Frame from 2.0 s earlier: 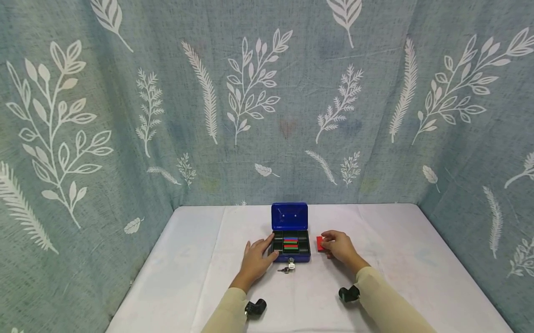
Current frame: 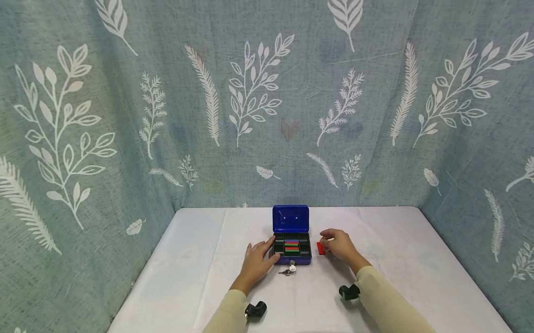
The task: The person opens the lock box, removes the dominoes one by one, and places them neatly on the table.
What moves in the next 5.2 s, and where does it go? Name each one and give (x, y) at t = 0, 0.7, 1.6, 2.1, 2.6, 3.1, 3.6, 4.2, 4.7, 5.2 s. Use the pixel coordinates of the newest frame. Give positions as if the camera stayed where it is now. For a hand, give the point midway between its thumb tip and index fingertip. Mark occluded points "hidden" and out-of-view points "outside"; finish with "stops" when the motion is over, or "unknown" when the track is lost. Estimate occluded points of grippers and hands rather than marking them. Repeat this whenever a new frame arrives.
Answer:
blue domino: (291, 241) (291, 241) (291, 241) (290, 241) (290, 241) (289, 240) (292, 232) (295, 233) (299, 232) (304, 234)
right hand: (310, 238) (300, 232) (282, 234) (277, 238) (277, 240) (278, 238) (282, 229) (285, 228) (289, 225) (295, 229)

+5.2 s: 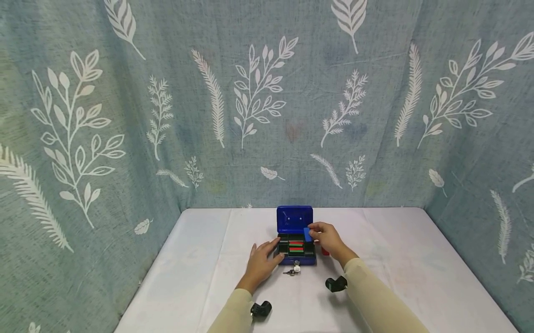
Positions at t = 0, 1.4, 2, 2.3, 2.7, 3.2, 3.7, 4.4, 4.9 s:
blue domino: (308, 234) (322, 237) (330, 243) (333, 244) stops
right hand: (299, 229) (314, 233) (322, 238) (325, 240) stops

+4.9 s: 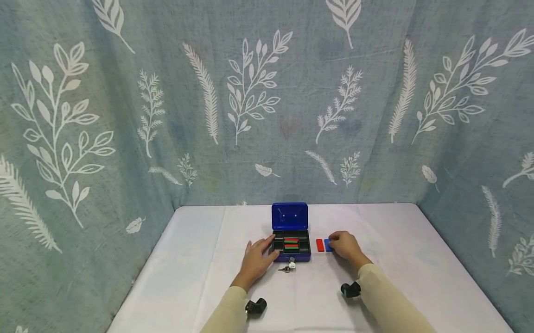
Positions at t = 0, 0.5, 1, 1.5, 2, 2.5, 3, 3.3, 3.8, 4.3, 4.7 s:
right hand: (319, 241) (320, 237) (307, 230) (294, 226) (284, 228) (279, 230) (274, 234) (274, 237) stops

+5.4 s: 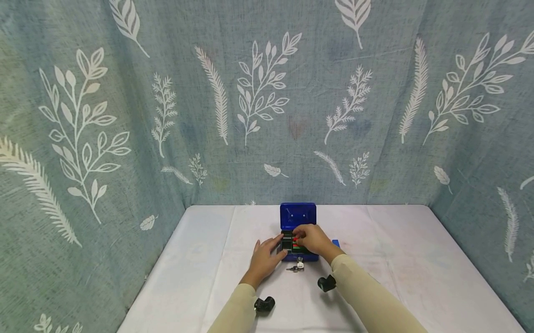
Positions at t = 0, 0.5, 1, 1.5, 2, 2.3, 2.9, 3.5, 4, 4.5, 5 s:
red domino: (296, 240) (299, 233) (304, 232) (307, 229) (309, 230) (310, 231) (316, 231) (325, 234) (331, 238) (338, 239) (342, 241)
right hand: (285, 237) (287, 229) (292, 223) (296, 222) (299, 224) (300, 226) (306, 225) (314, 229) (320, 232) (327, 233) (331, 235)

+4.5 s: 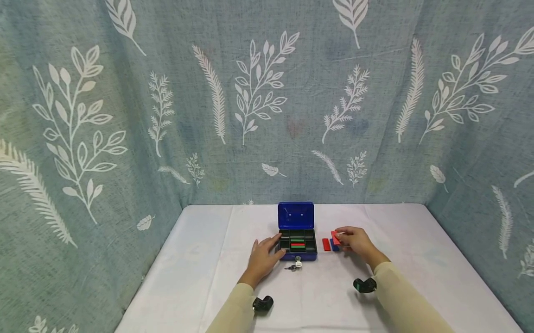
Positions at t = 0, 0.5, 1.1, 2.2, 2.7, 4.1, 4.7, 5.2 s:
right hand: (325, 232) (329, 234) (333, 237) (333, 240) (332, 241) (332, 241) (334, 239) (329, 235)

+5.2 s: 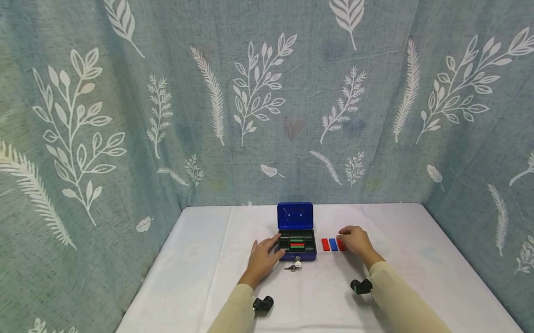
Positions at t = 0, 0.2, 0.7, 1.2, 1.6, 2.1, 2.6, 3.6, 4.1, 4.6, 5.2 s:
right hand: (328, 235) (325, 234) (318, 231) (307, 230) (302, 230) (296, 230) (291, 233) (285, 238) (286, 239) (289, 232) (291, 229)

